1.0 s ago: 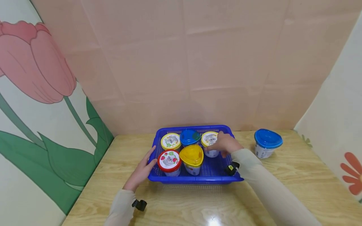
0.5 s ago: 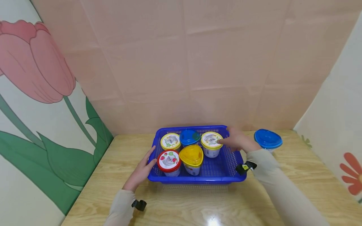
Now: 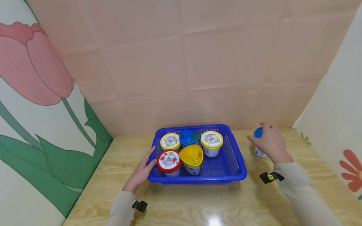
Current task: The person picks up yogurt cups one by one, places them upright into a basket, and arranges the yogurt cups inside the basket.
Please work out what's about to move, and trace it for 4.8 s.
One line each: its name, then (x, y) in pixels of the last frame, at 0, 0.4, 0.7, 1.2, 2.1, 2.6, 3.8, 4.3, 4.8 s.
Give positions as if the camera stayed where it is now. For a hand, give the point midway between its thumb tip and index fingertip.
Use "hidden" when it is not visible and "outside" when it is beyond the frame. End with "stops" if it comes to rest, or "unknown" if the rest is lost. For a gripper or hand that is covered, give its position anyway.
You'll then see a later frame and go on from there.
yogurt cup with blue lid: (262, 142) (265, 141) (265, 141) (264, 142) (260, 137) (258, 133) (243, 135) (235, 139) (230, 142)
right hand: (261, 130) (277, 133) (278, 135) (276, 139) (271, 133) (268, 131) (252, 132) (243, 134) (239, 137)

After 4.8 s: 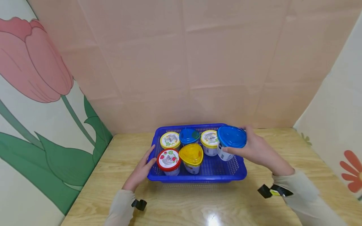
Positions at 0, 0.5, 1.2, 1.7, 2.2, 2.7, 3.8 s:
yogurt cup with blue lid: (230, 142) (224, 148) (220, 155) (218, 156) (217, 157) stops
right hand: (240, 136) (232, 144) (227, 150) (226, 153) (224, 154) (224, 155) (225, 157)

